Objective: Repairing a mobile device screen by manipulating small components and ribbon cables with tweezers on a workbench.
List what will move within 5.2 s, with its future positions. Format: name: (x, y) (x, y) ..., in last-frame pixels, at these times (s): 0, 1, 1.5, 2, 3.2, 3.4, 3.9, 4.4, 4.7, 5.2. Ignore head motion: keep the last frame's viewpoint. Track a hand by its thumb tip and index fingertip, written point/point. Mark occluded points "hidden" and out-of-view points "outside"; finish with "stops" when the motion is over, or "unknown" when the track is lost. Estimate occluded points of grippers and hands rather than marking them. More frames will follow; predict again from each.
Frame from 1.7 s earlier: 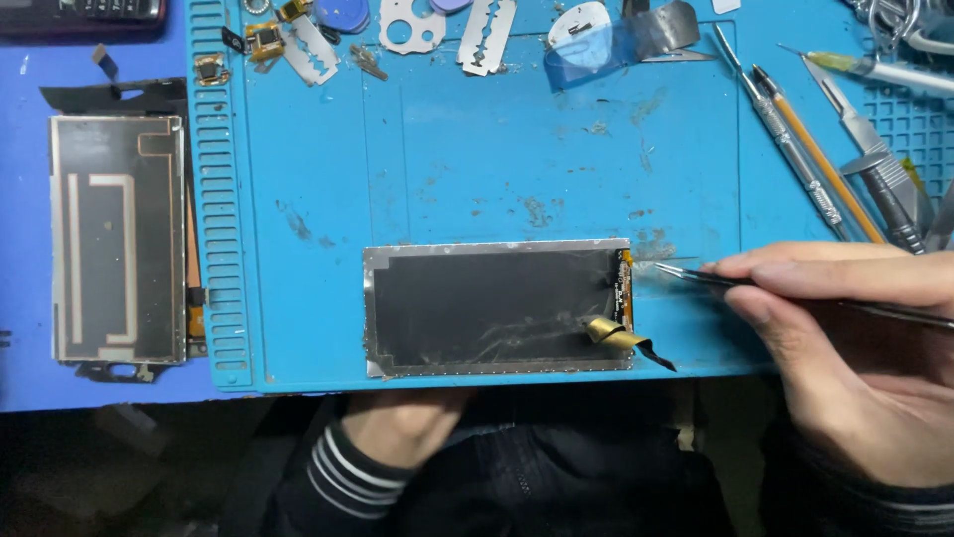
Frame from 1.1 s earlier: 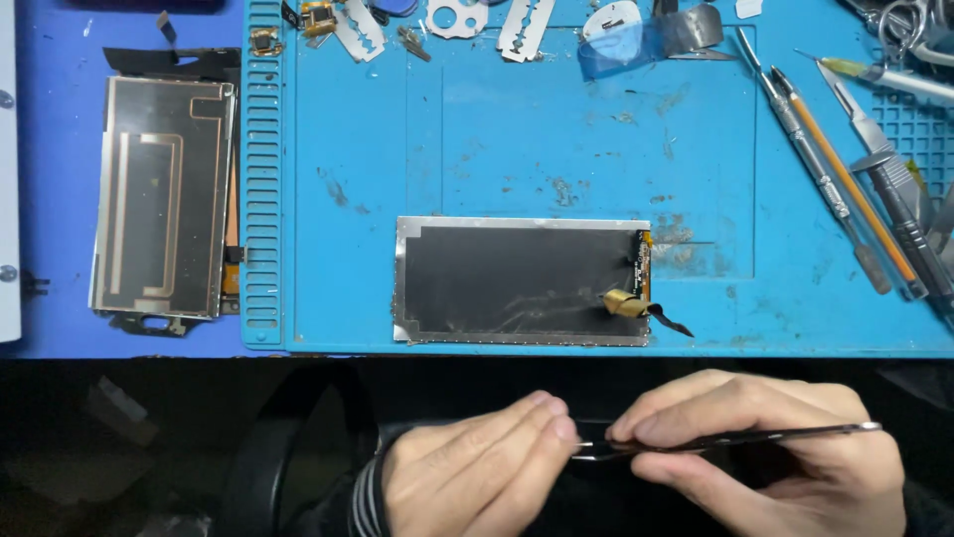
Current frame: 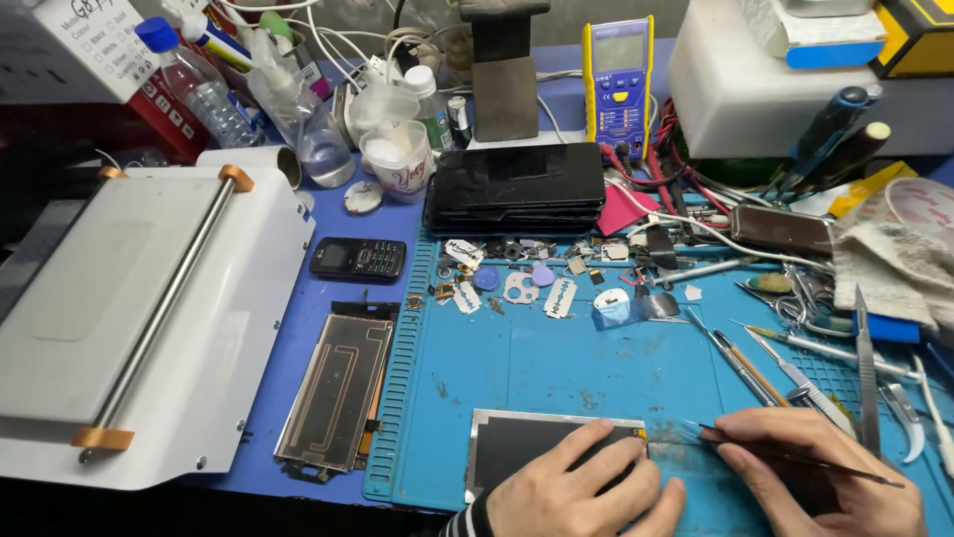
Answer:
black metal tweezers: (797, 456) (771, 476) (775, 495) (773, 495) (762, 485) (765, 486) (762, 486) (759, 484) (756, 487) (760, 503)
left hand: (659, 487)/(675, 478) (621, 474)/(620, 469) (623, 459)/(611, 465) (622, 460)/(608, 467) (621, 458)/(603, 466) (622, 459)/(604, 467) (625, 460)/(605, 470) (625, 464)/(606, 470) (626, 465)/(607, 470) (618, 462)/(603, 470)
right hand: (725, 461)/(728, 429) (733, 491)/(759, 446) (744, 492)/(765, 476) (736, 489)/(760, 478) (732, 494)/(748, 465) (735, 492)/(752, 467) (732, 488)/(748, 467) (730, 494)/(749, 466) (729, 491)/(743, 468) (728, 493)/(741, 477)

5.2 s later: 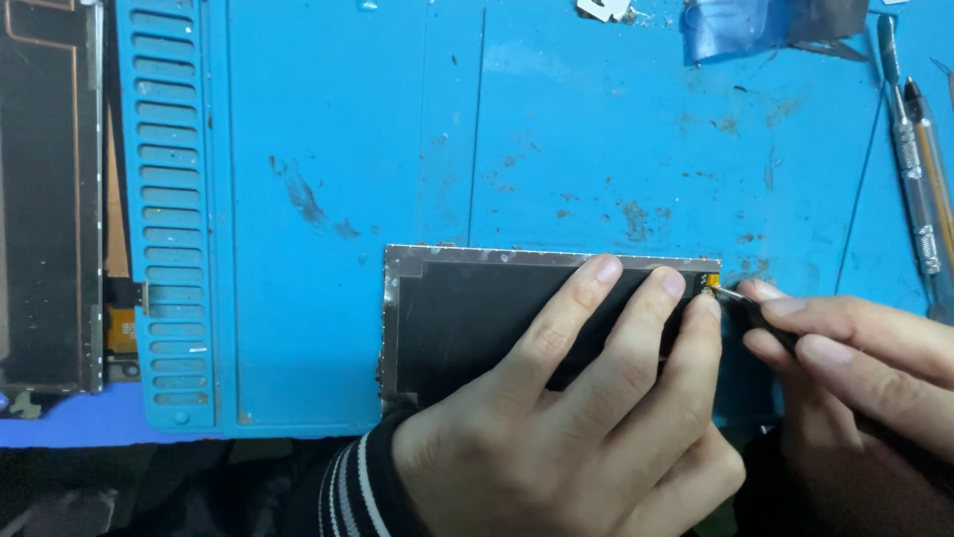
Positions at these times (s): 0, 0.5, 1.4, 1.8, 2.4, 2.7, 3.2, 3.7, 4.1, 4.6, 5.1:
black metal tweezers: (850, 388) (855, 360) (833, 406) (838, 404) (820, 414) (836, 409) (830, 408) (831, 406) (827, 410) (830, 404) (830, 426)
left hand: (705, 383)/(670, 397) (704, 388)/(662, 402) (706, 391)/(674, 397) (707, 389)/(673, 403) (702, 396)/(673, 403) (703, 391)/(669, 405) (702, 394)/(668, 408) (701, 392)/(672, 404) (701, 390)/(671, 406) (700, 389)/(669, 405) (711, 406)/(680, 418)
right hand: (777, 356)/(835, 353) (784, 346)/(860, 333) (782, 351)/(798, 327) (757, 349)/(820, 352) (807, 367)/(769, 324) (788, 355)/(804, 345) (810, 365)/(764, 333) (800, 356)/(775, 327) (808, 368)/(763, 339) (793, 354)/(776, 319) (780, 348)/(734, 309)

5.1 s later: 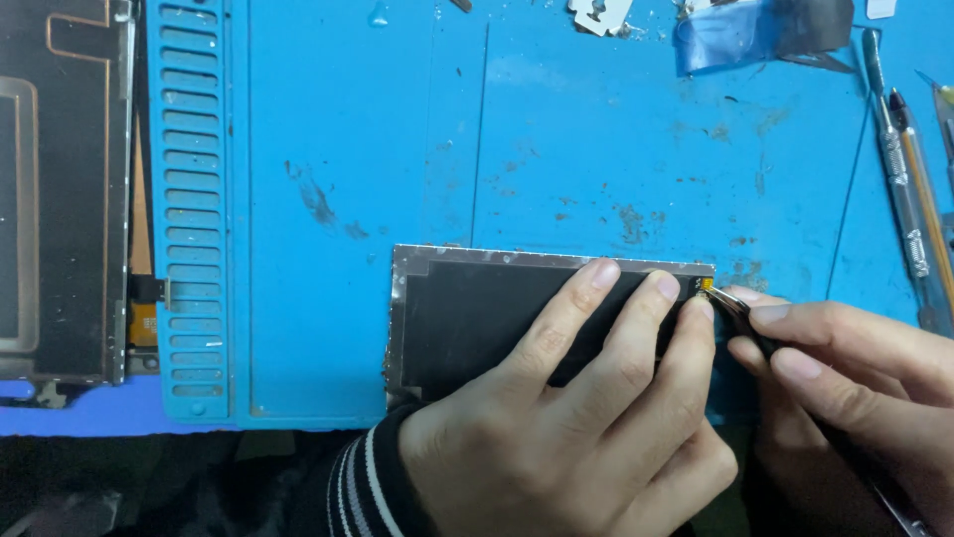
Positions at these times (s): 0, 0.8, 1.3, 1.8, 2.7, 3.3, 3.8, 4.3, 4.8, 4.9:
black metal tweezers: (814, 415) (819, 301) outside outside (913, 337) (898, 337) (900, 334) (896, 333) stops
left hand: (696, 388)/(668, 399) (692, 334)/(754, 329) (900, 465)/(875, 501) (859, 472)/(815, 459) (747, 371)/(718, 392) (744, 367)/(711, 395) (741, 370)/(700, 393) (740, 368)/(700, 406) stops
right hand: (767, 341)/(723, 304) (773, 322)/(784, 290) (888, 352)/(914, 344) (895, 329)/outside (823, 337)/(913, 303) (816, 332)/(912, 314) (799, 332)/(902, 309) (809, 333)/(910, 307) (804, 327)/(910, 305) (804, 328)/(902, 307)

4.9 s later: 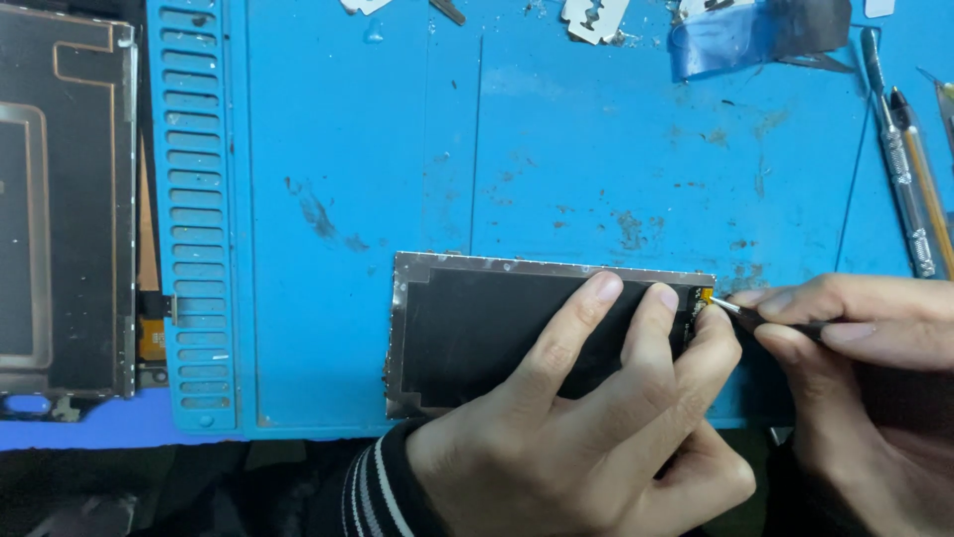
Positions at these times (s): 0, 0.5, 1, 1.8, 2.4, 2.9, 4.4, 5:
black metal tweezers: (853, 343) (857, 340) (872, 360) (826, 318) (791, 308) (822, 296) (853, 329) (845, 321)
left hand: (700, 381)/(671, 411) (701, 379)/(663, 418) (711, 398)/(673, 429) (667, 337)/(720, 311) (674, 338)/(721, 314) (671, 338)/(741, 317) (686, 356)/(652, 392) (680, 372)/(645, 382)
right hand: (777, 344)/(856, 326) (783, 343)/(859, 330) (783, 352)/(872, 350) (744, 300)/(733, 306) (726, 298)/(693, 308) (738, 295)/(741, 258) (793, 338)/(862, 297) (784, 330)/(843, 293)

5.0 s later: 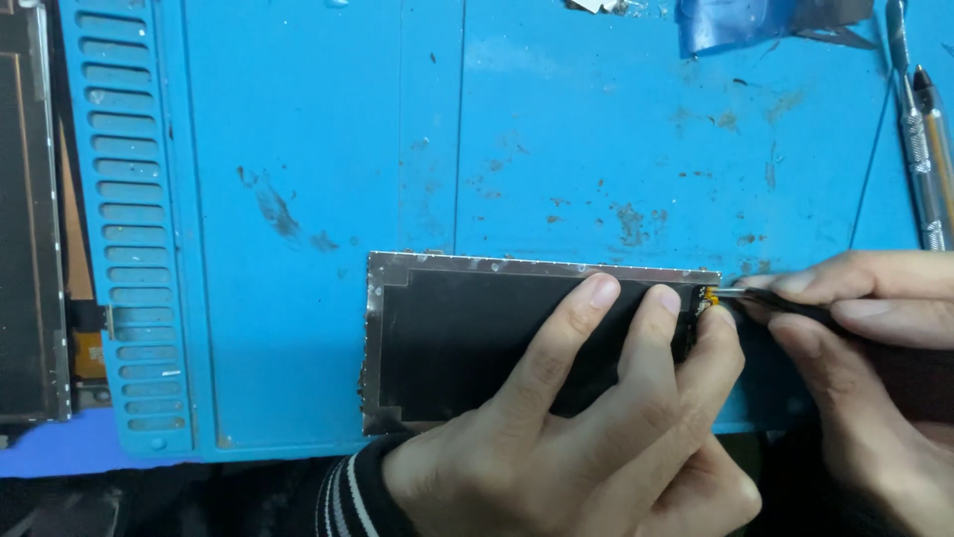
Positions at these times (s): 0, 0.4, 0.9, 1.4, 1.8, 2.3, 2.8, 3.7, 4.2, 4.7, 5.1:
black metal tweezers: (865, 330) (870, 332) (868, 332) (871, 336) (864, 357) (866, 360) (852, 388) (849, 390) (844, 393) (840, 384) (856, 372)
left hand: (707, 401)/(667, 410) (710, 400)/(670, 419) (705, 390)/(673, 414) (707, 391)/(670, 408) (707, 389)/(673, 405) (706, 385)/(671, 406) (702, 389)/(663, 408) (693, 392)/(663, 410) (695, 399)/(666, 421) (688, 393)/(652, 415) (691, 387)/(657, 421)
right hand: (797, 338)/(863, 300) (803, 335)/(879, 308) (797, 334)/(863, 316) (801, 347)/(892, 313) (793, 353)/(896, 349) (793, 353)/(897, 353) (772, 357)/(874, 379) (763, 353)/(857, 365) (766, 355)/(851, 367) (755, 361)/(842, 361) (780, 360)/(876, 362)

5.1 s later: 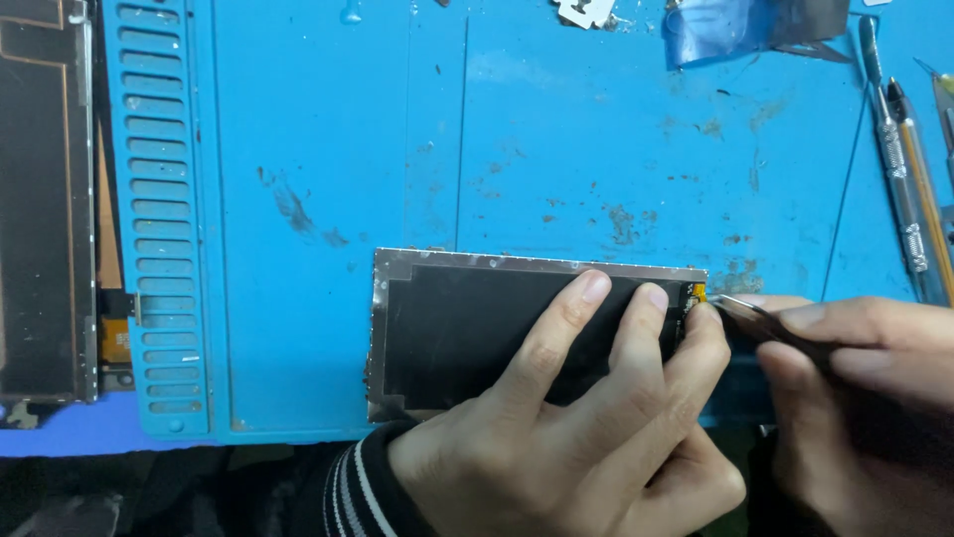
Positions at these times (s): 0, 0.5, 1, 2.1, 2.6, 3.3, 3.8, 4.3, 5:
black metal tweezers: (850, 370) (847, 339) (846, 347) (840, 336) (842, 336) (835, 336) (838, 339) (836, 345) (863, 353)
left hand: (688, 381)/(654, 415) (687, 385)/(650, 416) (683, 379)/(653, 411) (687, 387)/(646, 415) (690, 390)/(657, 418) (684, 393)/(653, 416) (685, 397)/(648, 419) (687, 401)/(657, 418) (710, 412)/(674, 438)
right hand: (776, 358)/(870, 360) (775, 339)/(867, 319) (777, 344)/(862, 328) (764, 336)/(857, 322) (764, 343)/(860, 321) (753, 338)/(853, 327) (756, 342)/(850, 330) (755, 342)/(849, 327) (776, 345)/(880, 333)

